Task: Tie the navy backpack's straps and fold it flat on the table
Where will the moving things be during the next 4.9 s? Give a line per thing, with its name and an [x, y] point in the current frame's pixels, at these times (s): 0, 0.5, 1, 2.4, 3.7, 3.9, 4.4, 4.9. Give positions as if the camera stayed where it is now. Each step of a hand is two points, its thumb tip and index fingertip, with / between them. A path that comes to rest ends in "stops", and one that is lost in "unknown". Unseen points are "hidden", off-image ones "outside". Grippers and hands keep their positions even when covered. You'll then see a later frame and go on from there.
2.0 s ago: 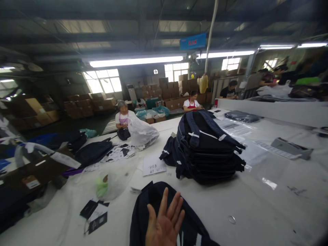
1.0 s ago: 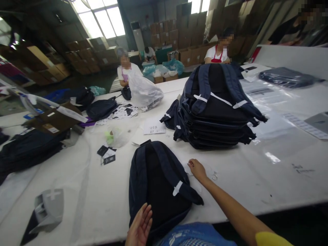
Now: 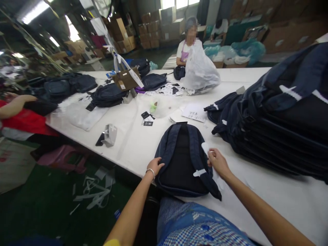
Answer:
navy backpack: [183, 160] [179, 156] [175, 153] [174, 150] stops
white paper strip: [212, 164] [185, 178] [167, 170] [157, 158] stops
right hand: [208, 152]/[207, 150] [182, 173]/[183, 174] [164, 168]/[165, 169] [162, 163]/[162, 163] [160, 159]/[162, 158] [159, 159]/[159, 156] [160, 159]/[158, 161] [160, 159]/[159, 160]

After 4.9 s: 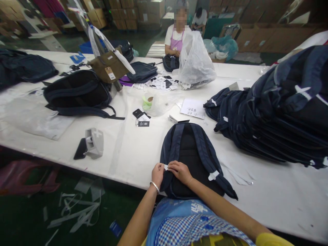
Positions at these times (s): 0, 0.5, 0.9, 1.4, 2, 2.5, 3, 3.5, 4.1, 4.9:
navy backpack: [189, 157] [189, 159] [189, 159] [190, 160] [190, 163] [189, 179] [184, 188] [188, 189] [185, 181] [187, 181]
white paper strip: [166, 167] [171, 169] [172, 169] [171, 170] [159, 167] stops
left hand: [164, 164]/[165, 167] [168, 167]/[168, 166] [170, 168]/[171, 169] [168, 170]/[165, 165] [189, 198]/[191, 179] [180, 186]/[183, 181] [180, 203]/[187, 191] [188, 196]/[187, 193] [198, 202]/[206, 193] [213, 201]/[218, 200]
right hand: [171, 169]/[170, 169] [173, 173]/[175, 174] [176, 173]/[175, 174] [184, 176]/[183, 173] [205, 198]/[202, 182] [198, 202]/[200, 193] [205, 206]/[197, 196] [198, 212]/[196, 197] [192, 204]/[193, 191] [204, 199]/[202, 195]

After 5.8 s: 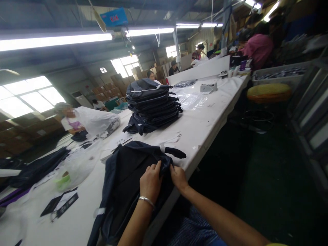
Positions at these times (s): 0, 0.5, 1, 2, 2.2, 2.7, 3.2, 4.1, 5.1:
navy backpack: [133, 184] [135, 188] [136, 187] [131, 186] [131, 185] [130, 193] [130, 192] [128, 197] [134, 186]
left hand: [162, 173]/[162, 161] [164, 188]/[167, 171] [165, 200]/[169, 186] [122, 224]/[108, 228] [123, 223]/[115, 224] [116, 231]/[107, 230] [118, 228]/[113, 221] [102, 243]/[108, 235] [140, 237]/[139, 217]
right hand: [169, 163]/[169, 174] [172, 162]/[169, 166] [170, 186]/[159, 180] [147, 194]/[142, 184] [150, 195]/[142, 187] [124, 224]/[115, 215] [129, 208]/[129, 195] [137, 223]/[119, 235] [169, 205]/[156, 209]

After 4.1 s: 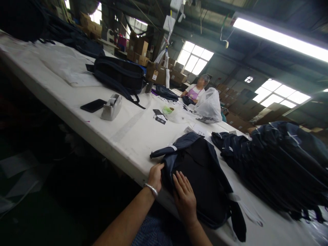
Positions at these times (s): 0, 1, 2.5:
left hand: [166, 163]/[168, 164] [169, 192]/[183, 189] [174, 180]/[189, 189]
right hand: [178, 187]/[174, 176] [197, 225]/[192, 207] [185, 221]/[191, 202]

